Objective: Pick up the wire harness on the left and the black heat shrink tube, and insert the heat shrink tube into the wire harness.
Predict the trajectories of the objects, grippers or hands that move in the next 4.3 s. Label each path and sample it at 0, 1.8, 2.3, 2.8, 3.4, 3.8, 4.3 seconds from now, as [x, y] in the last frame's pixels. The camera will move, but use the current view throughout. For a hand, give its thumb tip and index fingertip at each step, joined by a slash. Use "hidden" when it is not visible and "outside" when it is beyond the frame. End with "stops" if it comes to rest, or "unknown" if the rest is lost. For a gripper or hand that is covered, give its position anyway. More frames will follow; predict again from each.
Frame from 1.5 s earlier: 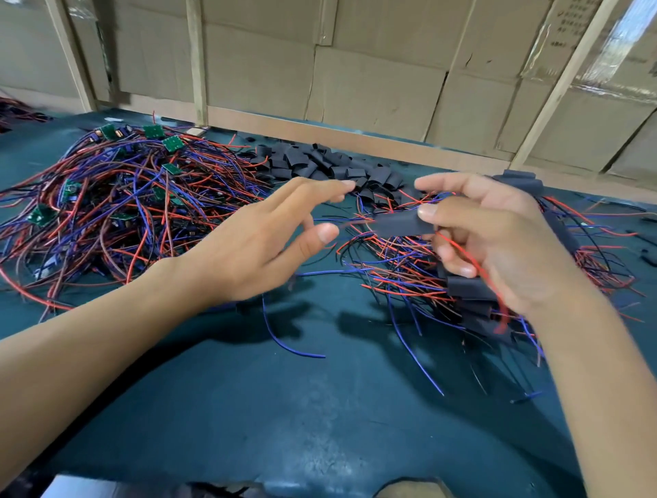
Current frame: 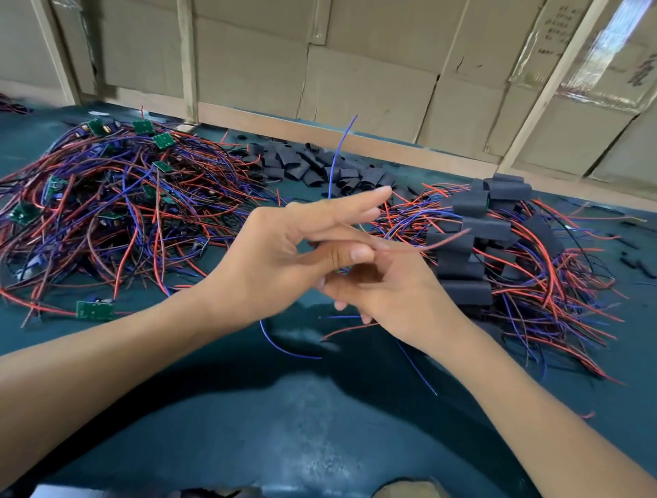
wire harness with green circuit board: [357, 262] hidden [460, 214] [482, 206] [503, 205] [506, 206] [485, 211]
black heat shrink tube: hidden hidden [351, 182] [335, 232] [341, 243] [328, 244] [329, 249]
left hand: [362, 248]/[375, 188] [327, 194]/[351, 181] [356, 190]/[353, 171] [327, 205]/[345, 220] [346, 240]/[358, 239] [352, 269]/[360, 242] [348, 266]/[360, 247]

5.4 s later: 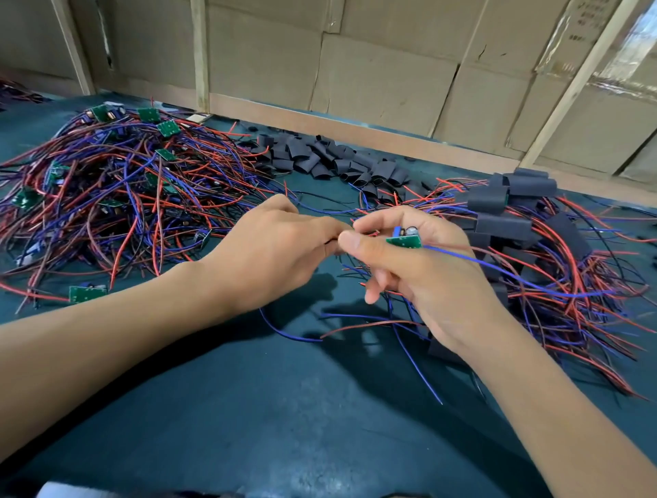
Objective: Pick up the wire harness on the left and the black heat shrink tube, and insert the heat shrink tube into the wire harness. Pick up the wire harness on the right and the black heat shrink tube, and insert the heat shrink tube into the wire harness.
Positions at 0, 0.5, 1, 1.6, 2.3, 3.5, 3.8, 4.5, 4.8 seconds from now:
wire harness with green circuit board: [404, 240] [337, 220] [346, 233] [353, 235] [350, 207] [490, 267] [472, 264] hidden hidden
black heat shrink tube: hidden [326, 218] [335, 229] [346, 238] [348, 207] [490, 267] [472, 264] hidden hidden
wire harness with green circuit board: hidden hidden hidden hidden hidden [263, 222] [276, 208] [355, 220] [348, 242]
left hand: [339, 231]/[339, 235] [326, 214]/[317, 208] [333, 222]/[331, 215] [339, 245]/[358, 222] [332, 210]/[339, 181] [264, 218]/[260, 218] [278, 208]/[278, 199] [346, 215]/[351, 203] [358, 253]/[366, 225]
right hand: [344, 242]/[355, 236] [369, 229]/[365, 226] [360, 243]/[365, 240] [348, 246]/[363, 236] [475, 193]/[571, 161] [484, 285]/[466, 258] [509, 261]/[488, 240] [353, 238]/[346, 228] [386, 208]/[376, 216]

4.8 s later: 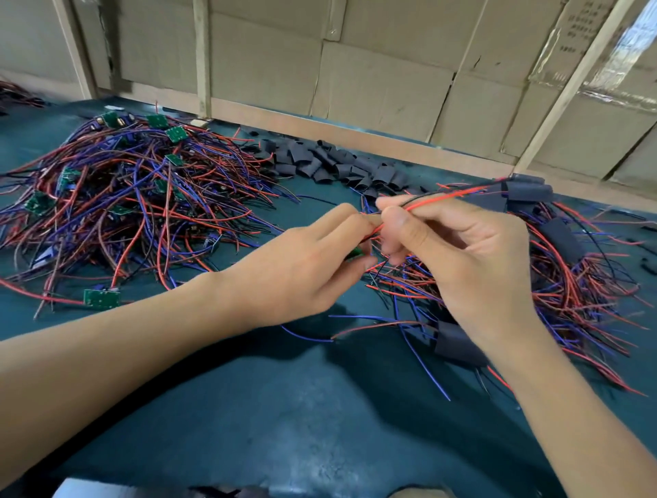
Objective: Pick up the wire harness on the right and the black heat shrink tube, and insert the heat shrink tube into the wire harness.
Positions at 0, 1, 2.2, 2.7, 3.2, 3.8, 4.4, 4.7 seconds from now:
wire harness with green circuit board: [359, 246] [378, 213] [351, 239] [373, 208] [387, 209] [392, 250] [386, 262] [377, 251]
black heat shrink tube: hidden hidden hidden [334, 167] [332, 226] [326, 233] [344, 250] [311, 209]
left hand: [368, 257]/[375, 230] [297, 154]/[306, 151] [285, 176]/[282, 166] [334, 170]/[329, 162] [331, 238]/[344, 200] [347, 231]/[336, 241] [344, 240]/[327, 247] [325, 199]/[312, 218]
right hand: [396, 214]/[387, 222] [396, 215]/[371, 225] [370, 244]/[360, 264] [391, 222]/[369, 211] [400, 208]/[386, 224] [367, 232]/[353, 244] [358, 252]/[357, 268] [354, 254]/[361, 269]

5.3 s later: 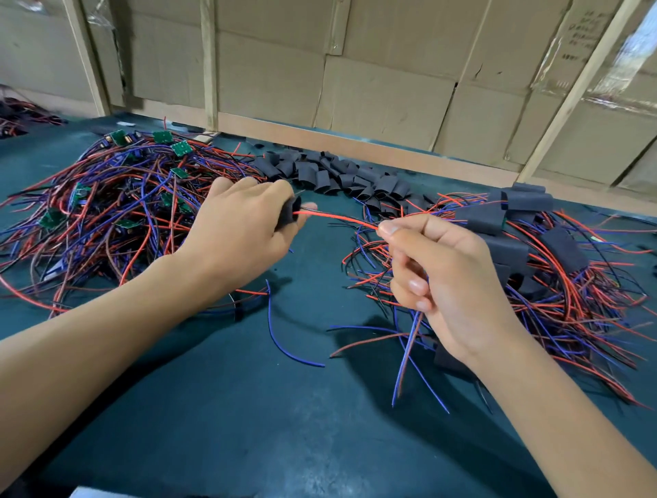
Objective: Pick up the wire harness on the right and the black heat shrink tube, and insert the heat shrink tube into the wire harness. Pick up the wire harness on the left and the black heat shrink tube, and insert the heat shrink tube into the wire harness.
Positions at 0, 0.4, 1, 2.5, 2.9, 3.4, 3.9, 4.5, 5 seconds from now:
wire harness with green circuit board: [388, 232] [403, 242] [361, 250] [345, 248] [351, 247] [492, 214] hidden hidden hidden
black heat shrink tube: [288, 212] [327, 242] [315, 224] [337, 247] [350, 246] [492, 214] hidden hidden hidden
wire harness with green circuit board: hidden hidden hidden hidden hidden [273, 242] [330, 231] [358, 246] [371, 230]
left hand: [306, 206]/[279, 215] [319, 218]/[301, 229] [338, 216]/[299, 221] [339, 250]/[337, 221] [334, 228]/[327, 222] [273, 239]/[255, 219] [315, 222]/[318, 220] [353, 258]/[360, 201] [320, 260]/[311, 258]
right hand: [382, 235]/[386, 242] [368, 237]/[368, 246] [359, 246]/[360, 264] [366, 248]/[362, 254] [373, 245]/[370, 234] [520, 213]/[509, 202] [394, 247]/[382, 235] [380, 230]/[375, 230] [498, 175]/[489, 180]

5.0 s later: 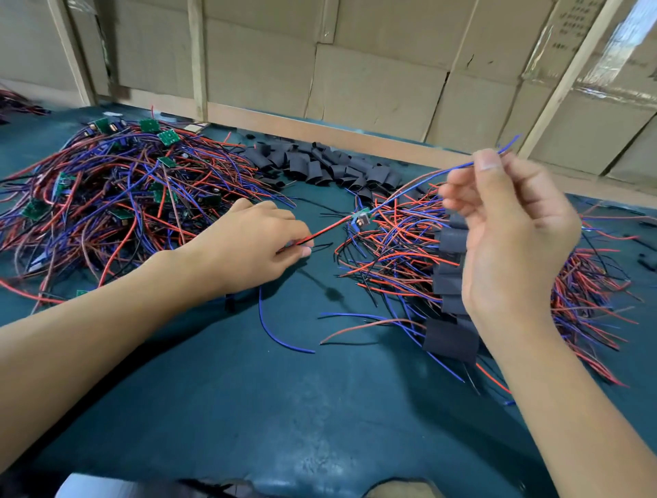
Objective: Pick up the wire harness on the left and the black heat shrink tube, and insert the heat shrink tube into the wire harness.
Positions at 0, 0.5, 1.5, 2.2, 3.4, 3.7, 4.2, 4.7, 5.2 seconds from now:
wire harness with green circuit board: [360, 218] [434, 248] [403, 308] [379, 336] [382, 331] [383, 334] [387, 331] [390, 327] [367, 264]
black heat shrink tube: hidden hidden hidden [279, 183] [305, 219] [315, 228] [321, 228] [322, 233] [285, 199]
left hand: [310, 249]/[302, 248] [286, 194]/[303, 189] [277, 191]/[283, 180] [275, 195]/[280, 182] [317, 240]/[318, 188] [330, 248]/[328, 217] [335, 249]/[332, 209] [328, 245]/[327, 224] [308, 206]/[290, 210]
right hand: [485, 161]/[475, 165] [548, 172]/[539, 180] [383, 207]/[375, 197] [340, 250]/[346, 269] [363, 231]/[355, 239] [357, 237]/[352, 251] [361, 239]/[355, 249] [357, 247]/[352, 254] [359, 260]/[350, 249]

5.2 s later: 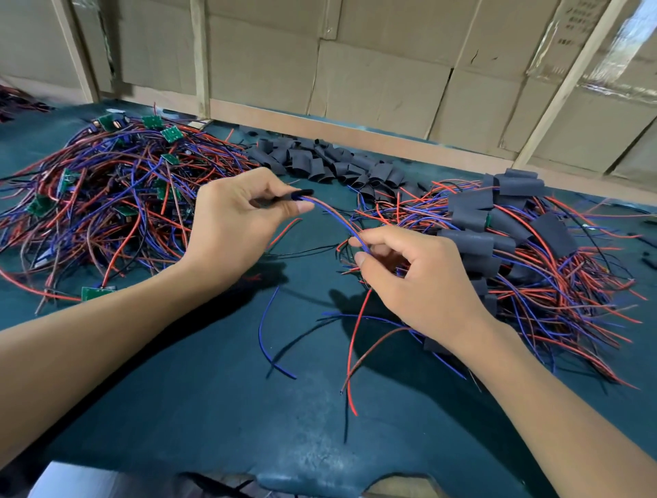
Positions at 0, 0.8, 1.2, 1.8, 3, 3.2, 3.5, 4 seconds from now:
wire harness with green circuit board: [370, 262] [387, 210] [359, 220] [353, 224] [351, 235] [356, 251] [351, 238] [354, 230]
black heat shrink tube: [287, 196] [292, 193] [327, 219] [331, 220] [342, 231] [353, 250] [345, 236] [351, 229]
left hand: [311, 203]/[293, 208] [307, 207]/[297, 183] [332, 224]/[324, 202] [341, 226]/[330, 202] [334, 225]/[343, 203] [345, 240]/[358, 216] [342, 235]/[349, 205] [346, 235]/[356, 199]
right hand: [361, 257]/[352, 246] [392, 217]/[381, 212] [373, 236]/[350, 219] [365, 236]/[359, 239] [348, 234]/[367, 272] [356, 260]/[368, 278] [356, 242]/[365, 268] [361, 231]/[368, 262]

